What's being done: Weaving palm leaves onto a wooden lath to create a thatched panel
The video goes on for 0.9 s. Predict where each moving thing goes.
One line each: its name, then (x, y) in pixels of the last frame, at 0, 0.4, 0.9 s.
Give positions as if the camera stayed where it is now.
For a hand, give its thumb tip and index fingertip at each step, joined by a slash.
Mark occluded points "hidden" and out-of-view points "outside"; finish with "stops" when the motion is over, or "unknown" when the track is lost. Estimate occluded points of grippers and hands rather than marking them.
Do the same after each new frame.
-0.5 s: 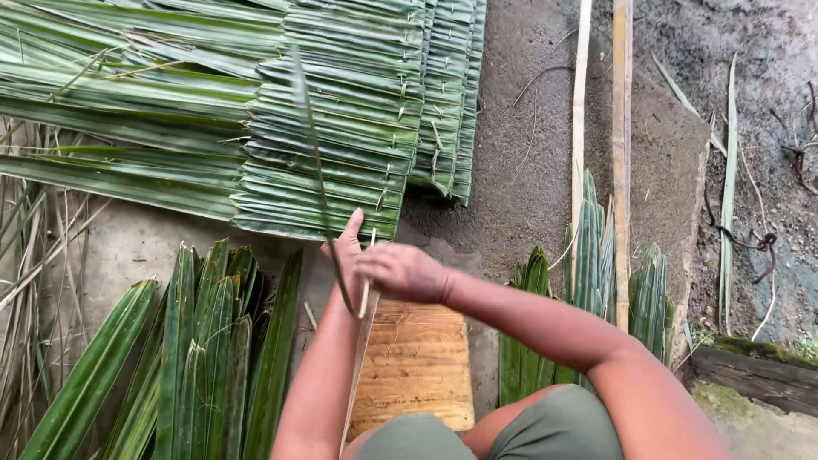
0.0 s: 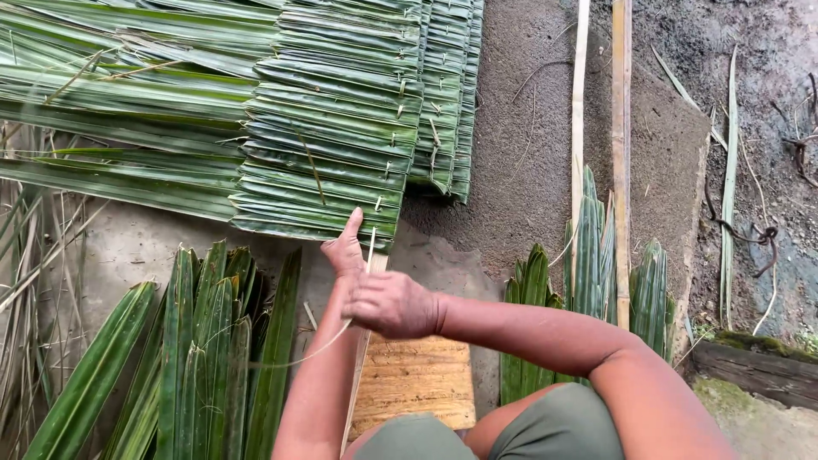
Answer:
thin flexible stitching strip: (313, 353) (279, 175) (227, 126)
left hand: (361, 210)/(344, 214) (369, 208)/(352, 213) (360, 207)/(343, 196)
right hand: (345, 323)/(348, 312) (344, 261)/(359, 283) (348, 288)/(374, 314)

